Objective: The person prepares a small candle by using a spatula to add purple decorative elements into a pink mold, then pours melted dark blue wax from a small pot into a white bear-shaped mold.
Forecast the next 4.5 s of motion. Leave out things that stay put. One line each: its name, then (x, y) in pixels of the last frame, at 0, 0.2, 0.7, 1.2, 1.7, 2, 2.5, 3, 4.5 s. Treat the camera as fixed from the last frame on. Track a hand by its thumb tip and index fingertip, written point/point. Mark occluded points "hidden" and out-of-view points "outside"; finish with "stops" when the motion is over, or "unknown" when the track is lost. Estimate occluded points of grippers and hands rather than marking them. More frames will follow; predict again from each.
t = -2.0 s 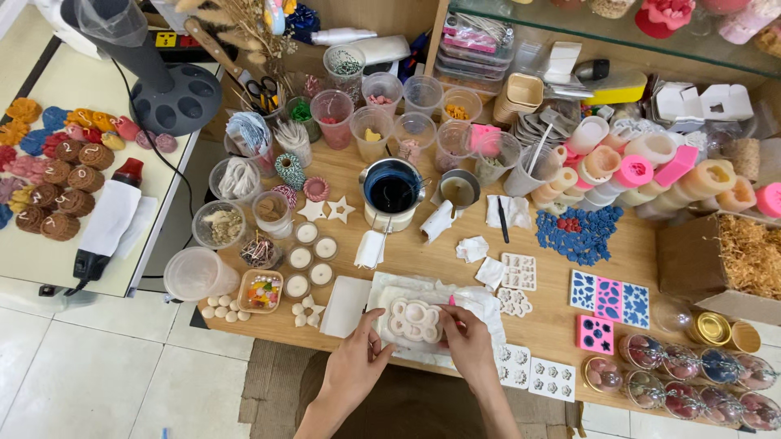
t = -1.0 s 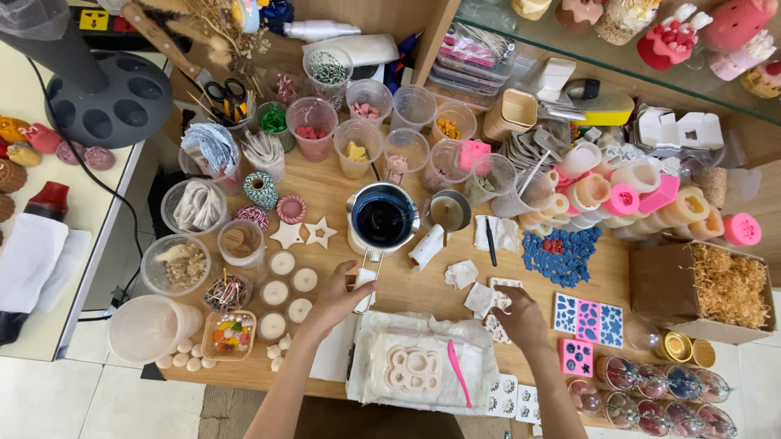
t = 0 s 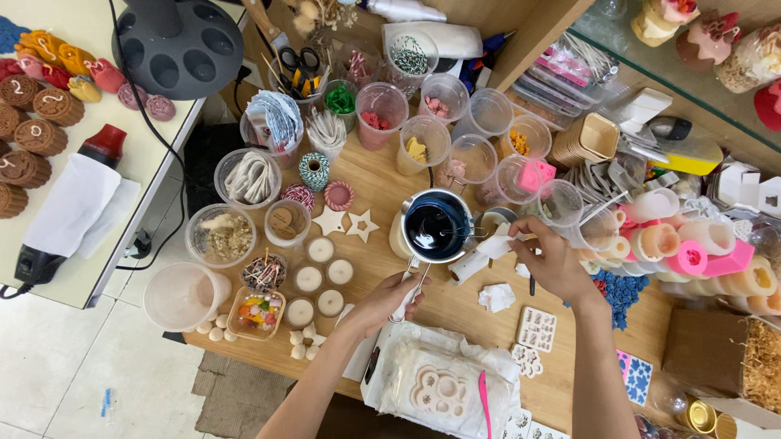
small steel pot of dark blue wax: (436, 227) (435, 227) (431, 225) (431, 228) (441, 232) (456, 278) (484, 394) (473, 407) (476, 404)
small metal spoon: (464, 230) (464, 230) (446, 229) (439, 221) (444, 231) (464, 269) (495, 369) (490, 397) (497, 395)
folded white tissue: (495, 244) (488, 244) (470, 235) (449, 219) (457, 232) (497, 284) (527, 388) (517, 414) (524, 411)
left hand: (418, 277)/(429, 285) (417, 277)/(427, 286) (417, 278)/(427, 285) (410, 263)/(427, 296) (412, 274)/(412, 309) (421, 323)/(422, 363) (443, 437)/outside outside outside
right hand: (511, 243)/(513, 233) (501, 238)/(502, 229) (475, 235)/(468, 224) (444, 221)/(456, 217) (452, 237)/(460, 231) (491, 289)/(495, 275) (531, 392)/(542, 396) (516, 421)/(520, 411) (526, 417)/(538, 429)

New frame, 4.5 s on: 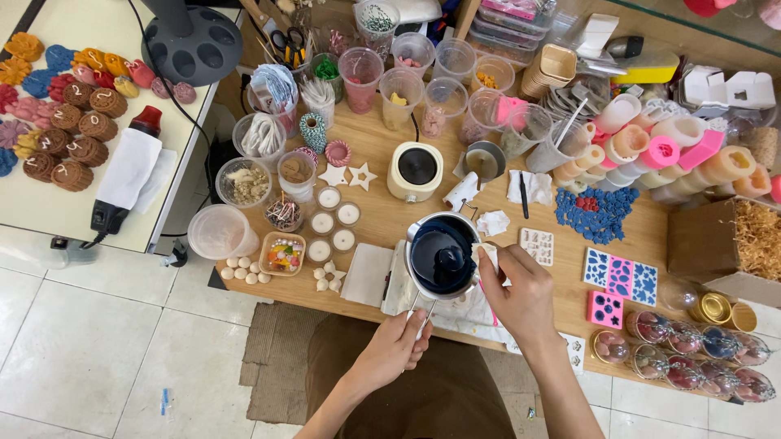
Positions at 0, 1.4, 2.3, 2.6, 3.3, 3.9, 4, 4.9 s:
small steel pot of dark blue wax: (443, 255) (403, 246) (400, 244) (400, 245) (403, 246) (427, 255) (430, 255) (410, 250)
small metal spoon: (464, 255) (470, 273) (463, 278) (462, 280) (468, 277) (443, 263) (445, 263) (466, 276)
folded white tissue: (484, 257) (501, 289) (484, 311) (475, 323) (492, 317) (468, 282) (470, 282) (508, 295)
left hand: (423, 312)/(423, 341) (388, 301)/(390, 327) (385, 300)/(389, 327) (385, 301)/(390, 328) (388, 300)/(392, 328) (407, 312)/(409, 345) (406, 314)/(410, 345) (391, 306)/(395, 335)
right hand: (483, 255)/(495, 265) (496, 278)/(508, 301) (479, 301)/(480, 293) (478, 314)/(471, 303) (491, 309)/(492, 299) (462, 276)/(466, 267) (466, 276)/(467, 266) (505, 287)/(504, 284)

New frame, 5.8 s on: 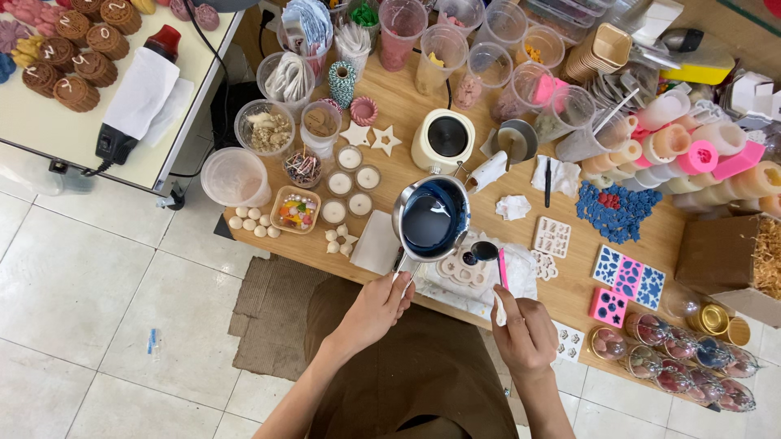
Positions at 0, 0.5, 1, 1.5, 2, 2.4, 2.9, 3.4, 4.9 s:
small steel pot of dark blue wax: (432, 218) (432, 219) (434, 218) (438, 220) (463, 233) (465, 235) (457, 232) (431, 219) (431, 219)
small metal spoon: (495, 259) (494, 259) (494, 259) (505, 248) (485, 233) (488, 233) (494, 241) (495, 254) (492, 260)
folded white tissue: (500, 310) (494, 312) (493, 314) (557, 280) (509, 257) (517, 257) (539, 263) (516, 291) (492, 312)
left hand: (407, 273)/(406, 302) (408, 273)/(407, 302) (409, 273)/(408, 302) (412, 275)/(411, 303) (430, 285)/(425, 318) (430, 286)/(424, 318) (424, 283)/(419, 315) (404, 272)/(402, 301) (406, 272)/(404, 302)
right hand: (502, 293)/(502, 286) (511, 312)/(497, 287) (511, 314)/(495, 288) (556, 274)/(558, 264) (503, 252)/(509, 239) (514, 251)/(521, 242) (533, 260)/(533, 258) (512, 284)/(518, 274) (508, 314)/(495, 288)

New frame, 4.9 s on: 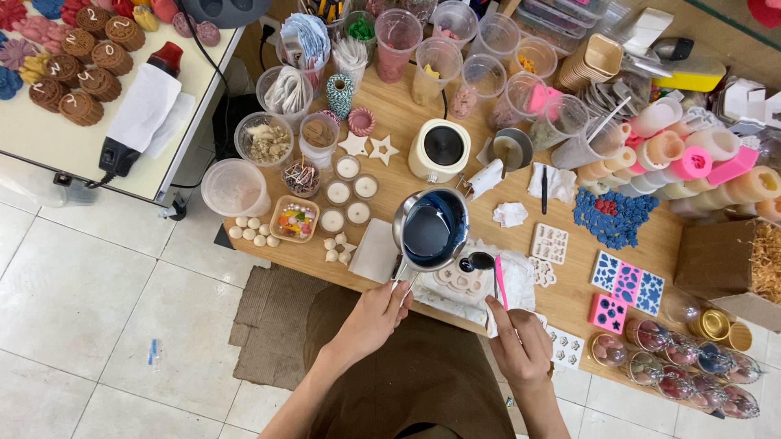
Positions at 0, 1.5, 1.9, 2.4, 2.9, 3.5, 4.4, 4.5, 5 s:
small steel pot of dark blue wax: (431, 228) (463, 247) (468, 248) (468, 249) (455, 241) (439, 231) stops
small metal spoon: (492, 268) (490, 251) (487, 253) (488, 256) (510, 269) stops
folded white tissue: (492, 321) (510, 283) (511, 280) (523, 277) (561, 294) (534, 308) (530, 312) stops
left hand: (407, 281)/(404, 311) (430, 301)/(424, 329) (432, 301)/(428, 330) (434, 300)/(427, 329) (424, 293)/(417, 323) (410, 285)/(406, 315) stops
right hand: (508, 322)/(495, 297) (505, 276)/(510, 261) (506, 274)/(515, 261) (519, 271)/(523, 272) (556, 288)/(557, 284) (532, 297)/(537, 286) (525, 300)/(531, 290) stops

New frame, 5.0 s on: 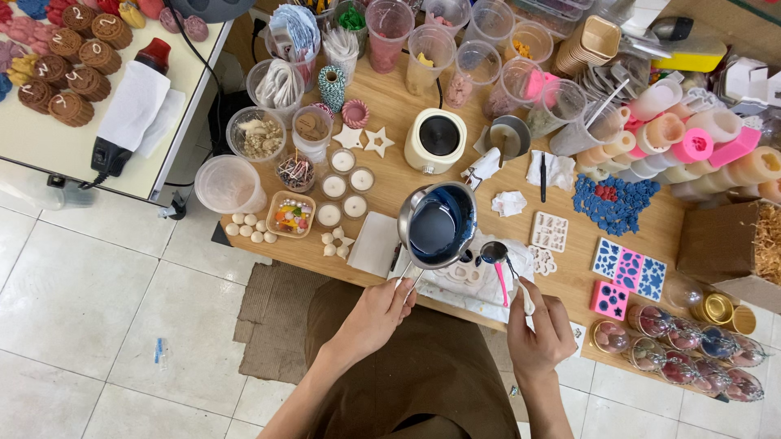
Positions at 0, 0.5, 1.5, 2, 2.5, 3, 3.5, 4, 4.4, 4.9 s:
small steel pot of dark blue wax: (438, 224) (440, 226) (464, 240) (454, 234) (425, 224) stops
small metal spoon: (505, 260) (506, 258) (482, 239) (485, 246) (485, 272) (482, 274) (480, 274) (480, 276) (480, 275) (486, 257)
folded white tissue: (527, 302) (546, 291) (512, 262) (532, 263) (517, 297) (503, 316) (488, 325) (483, 330) (483, 330) (530, 295)
left hand: (408, 278)/(405, 309) (411, 279)/(408, 309) (429, 291)/(421, 322) (421, 287)/(415, 318) (398, 277)/(394, 306) (397, 279)/(397, 309) stops
right hand: (522, 289)/(527, 279) (545, 282)/(551, 269) (508, 257)/(514, 244) (525, 258)/(523, 268) (518, 292)/(523, 284) (499, 305)/(505, 293) (491, 313)/(491, 301) (485, 314)/(485, 302) (489, 316)/(486, 303) (525, 287)/(530, 274)

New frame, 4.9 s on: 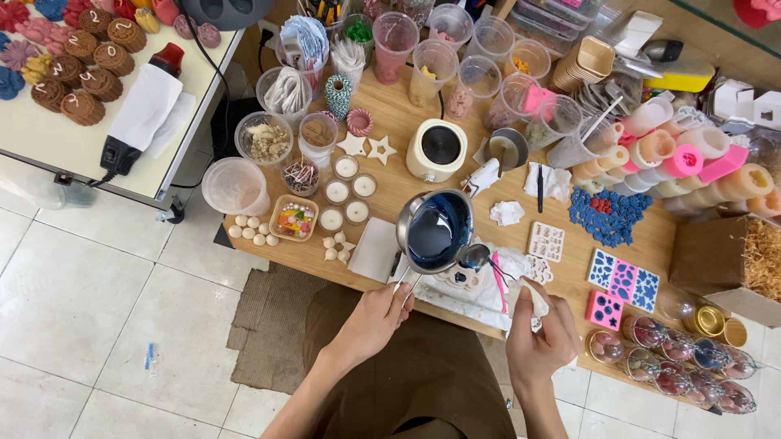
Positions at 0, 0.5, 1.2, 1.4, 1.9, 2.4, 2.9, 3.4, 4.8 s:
small steel pot of dark blue wax: (434, 230) (450, 242) (451, 241) (450, 238) (439, 231) stops
small metal spoon: (489, 261) (468, 242) (473, 249) (481, 255) (500, 280) (498, 279) (498, 281) (505, 271) (477, 248)
folded white tissue: (532, 299) (493, 263) (508, 263) (532, 271) (534, 306) (518, 314) (509, 323) (555, 303) (524, 259)
left hand: (407, 283)/(406, 313) (417, 294)/(412, 323) (420, 294)/(415, 320) (418, 291)/(412, 318) (410, 284)/(405, 314) stops
right hand: (527, 291)/(532, 278) (487, 260)/(493, 245) (503, 259)/(508, 275) (524, 266)/(526, 283) (530, 297)/(536, 288) (513, 304)/(521, 293) (506, 312)/(511, 301) (550, 294)/(556, 285) (519, 255)/(518, 262)

